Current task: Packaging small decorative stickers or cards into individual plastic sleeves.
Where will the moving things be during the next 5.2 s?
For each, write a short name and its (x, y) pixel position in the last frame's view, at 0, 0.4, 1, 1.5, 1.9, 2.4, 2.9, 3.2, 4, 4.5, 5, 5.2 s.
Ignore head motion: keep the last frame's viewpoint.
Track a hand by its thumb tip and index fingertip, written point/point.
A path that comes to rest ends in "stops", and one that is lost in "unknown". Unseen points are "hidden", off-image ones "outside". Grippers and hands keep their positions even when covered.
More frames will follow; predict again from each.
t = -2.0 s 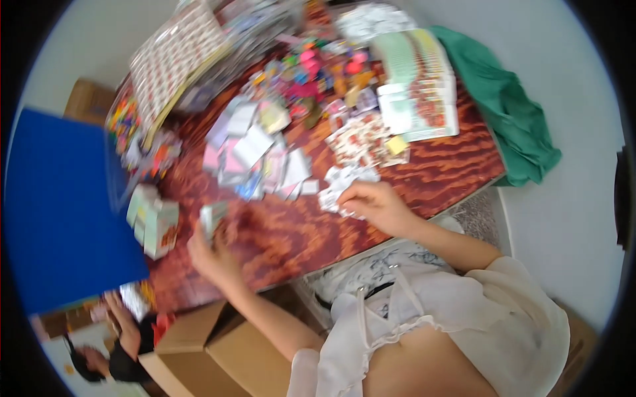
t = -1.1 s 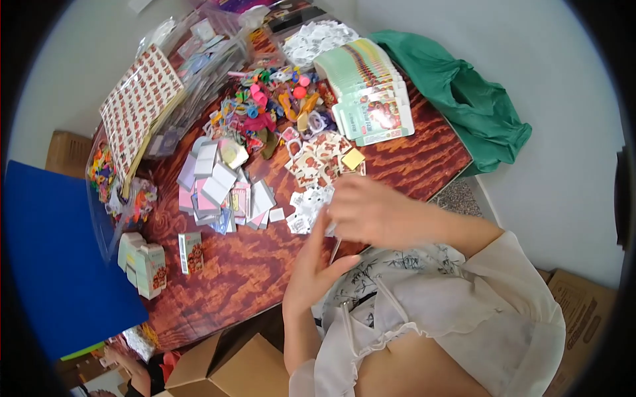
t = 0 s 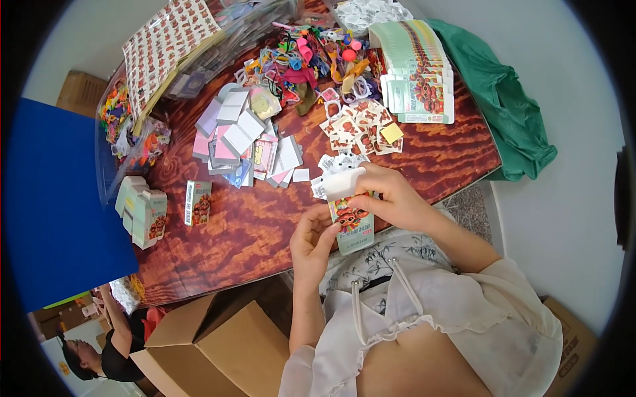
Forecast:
mint green printed carton: (352, 218) (351, 219) (359, 228) (366, 234) (360, 235) (287, 218) (273, 214) (273, 217) (323, 227) (313, 202) (307, 197) (307, 186)
white plastic ring trinket: (333, 108) (333, 108) (333, 108) (333, 108) (333, 108) (333, 108) (333, 108) (333, 108) (333, 108) (333, 108) (338, 106) (315, 148)
left hand: (336, 225)/(328, 201) (338, 230)/(318, 197) (345, 235)/(330, 207) (353, 238)/(333, 203) (344, 234)/(332, 201) (321, 225)/(272, 198) (295, 221)/(254, 205) (297, 229)/(259, 208) (340, 253)/(315, 205) (323, 219)/(292, 190) (318, 215)/(286, 187) (320, 204)/(284, 180)
right hand: (353, 206)/(360, 202) (362, 199)/(356, 193) (360, 208)/(354, 205) (363, 202)/(360, 199) (372, 214)/(357, 205) (315, 193)/(310, 191) (260, 130)/(267, 113) (274, 124)/(277, 117) (360, 217)/(337, 219) (358, 121)/(349, 118) (343, 108)/(348, 105) (326, 145)/(333, 140)

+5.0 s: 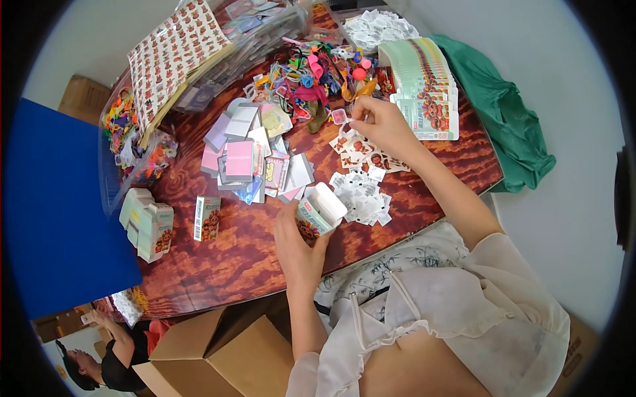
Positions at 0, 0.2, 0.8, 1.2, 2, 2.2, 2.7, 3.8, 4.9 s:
mint green printed carton: (319, 212) (319, 202) (321, 201) (317, 193) (316, 201) (305, 207) (305, 209) (301, 213) (302, 215)
white plastic ring trinket: (350, 123) (328, 165) hidden hidden hidden hidden hidden hidden hidden
magenta balloon: (311, 94) (311, 94) (311, 94) (324, 101) hidden hidden hidden hidden hidden
red cartoon sticker: hidden hidden hidden hidden hidden hidden (401, 161) (382, 169) (365, 177)
left hand: (329, 230)/(298, 203) (331, 220)/(297, 196) (336, 212)/(300, 188) (333, 209)/(297, 186) (327, 217)/(293, 193) (320, 218)/(283, 196) (322, 221)/(282, 199) (321, 226)/(280, 203) (320, 227)/(281, 206)
right hand: (354, 125)/(360, 122) (339, 162)/(346, 157) (324, 177)/(323, 178) (328, 105)/(327, 96) (371, 171)/(358, 168) (407, 153)/(404, 144) (413, 153)/(411, 136) (382, 178)/(382, 170) (356, 179)/(360, 176)

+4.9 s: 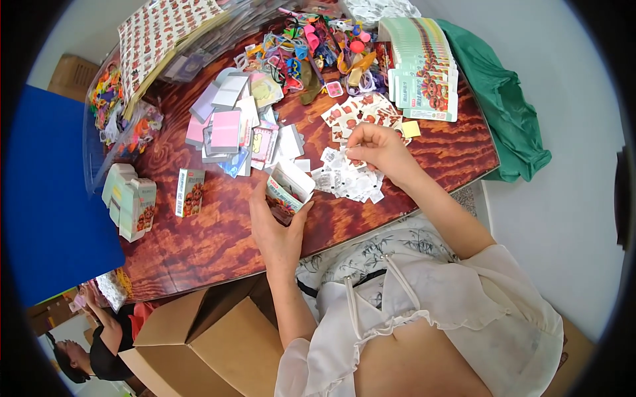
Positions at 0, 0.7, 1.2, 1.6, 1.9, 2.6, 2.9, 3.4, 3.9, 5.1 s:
mint green printed carton: (288, 191) (302, 196) (313, 184) (340, 186) (350, 197) (354, 201) (357, 202) (355, 195) (347, 201) (179, 183)
red cartoon sticker: (356, 153) (307, 183) (312, 182) hidden hidden hidden hidden hidden hidden hidden
left hand: (308, 204)/(267, 180) (322, 202)/(280, 180) (334, 191)/(290, 171) (339, 198)/(307, 170) (342, 203)/(320, 174) (345, 206)/(314, 172) (344, 206)/(314, 171) (344, 202)/(318, 169) (333, 200)/(329, 174) (197, 185)/(159, 176)
right hand: (347, 154)/(351, 152) (309, 185)/(299, 170) (330, 201)/(326, 186) (348, 176)/(346, 153) (358, 173)/(349, 161) (351, 175)/(351, 171) (353, 174)/(354, 172) (360, 170)/(354, 169) (354, 186)/(342, 173) (441, 112)/(449, 87)

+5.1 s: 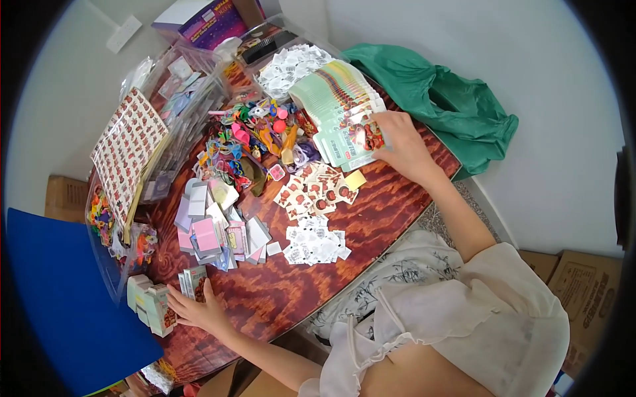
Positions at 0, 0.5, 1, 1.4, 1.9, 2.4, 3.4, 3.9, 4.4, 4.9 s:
mint green printed carton: (353, 142) (360, 143) (335, 293) (323, 284) (318, 272) (321, 271) (325, 278) (333, 283) (329, 292) (285, 282)
left hand: (202, 281)/(170, 282) (292, 275)/(259, 261) (343, 290)/(354, 256) (344, 279)/(335, 259) (320, 274)/(315, 257) (324, 276)/(308, 259) (325, 277)/(300, 256) (331, 277)/(303, 253) (327, 283)/(304, 261) (321, 281)/(266, 255)
right hand: (381, 146)/(377, 120) (391, 127)/(392, 126) (328, 268)/(323, 260) (331, 280)/(344, 264) (328, 260)/(314, 243) (332, 252)/(317, 245) (331, 256)/(328, 247) (329, 256)/(328, 250) (346, 272)/(334, 263) (303, 248)/(297, 246)

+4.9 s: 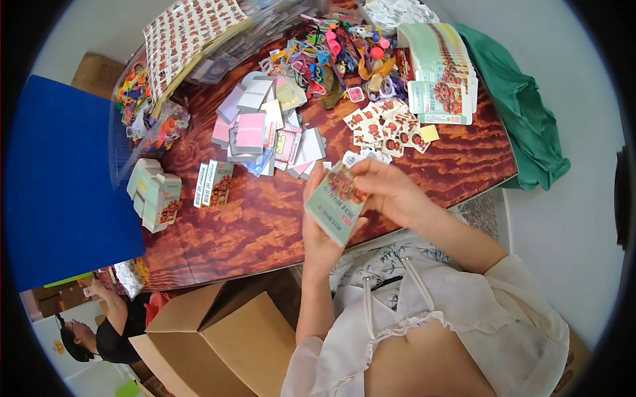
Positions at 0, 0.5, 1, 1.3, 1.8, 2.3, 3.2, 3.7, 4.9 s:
mint green printed carton: (338, 203) (297, 199) (300, 198) (320, 205) (317, 206) (316, 206) (311, 191) (317, 186) (314, 191)
white card with gray edges: (310, 147) (308, 147) (335, 137) (342, 176) (325, 188) hidden hidden hidden hidden
small pink square trinket: (356, 94) (356, 94) (356, 94) (356, 94) (356, 94) (356, 94) (356, 94) (356, 94) (333, 98)
olive green balloon: (332, 89) (332, 89) (332, 89) (332, 89) (332, 89) (332, 89) (349, 74) hidden hidden
left hand: (363, 220)/(316, 171) (305, 214)/(270, 191) (311, 217)/(279, 191) (332, 226)/(309, 193) (337, 228)/(312, 193) (322, 223)/(299, 192) (328, 210)/(294, 179) (329, 207)/(296, 173) (329, 207)/(295, 180)
right hand: (359, 179)/(350, 175) (318, 147)/(318, 129) (361, 133)/(357, 127) (375, 185)/(369, 178) (358, 223)/(335, 214) (388, 149)/(386, 145) (358, 68)/(362, 68) (351, 96)/(350, 92) (337, 100)/(342, 94)

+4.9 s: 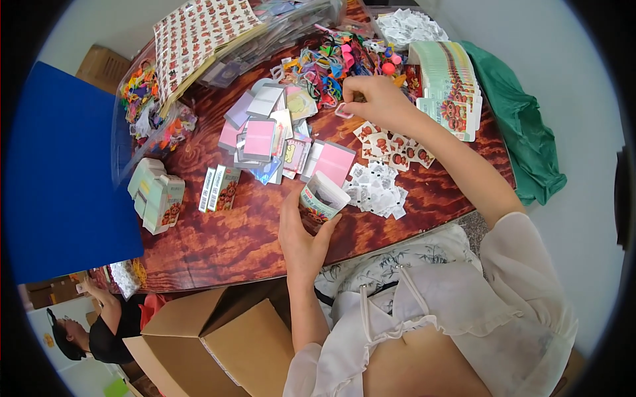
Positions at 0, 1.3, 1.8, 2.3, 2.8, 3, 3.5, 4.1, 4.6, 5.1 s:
mint green printed carton: (321, 201) (325, 204) (327, 207) (337, 193) (323, 204) (321, 208) (315, 206) (311, 203) stops
red cartoon sticker: hidden hidden hidden hidden hidden hidden (417, 152) (420, 166) (384, 188) hidden
left hand: (335, 217)/(303, 189) (342, 219)/(311, 193) (340, 221)/(312, 190) (339, 218)/(316, 184) (332, 223)/(304, 190) (326, 225)/(301, 190) (322, 223)/(295, 189) (321, 222)/(291, 192) (319, 223)/(286, 197) (320, 222)/(285, 199)
right hand: (347, 112)/(352, 106) (352, 204)/(343, 197) (349, 203)/(329, 181) (348, 225)/(328, 185) (431, 155)/(429, 146) (422, 158)/(426, 147) (427, 138)/(423, 133) (418, 165)/(419, 165) (379, 195)/(381, 191) (354, 196)/(353, 188)

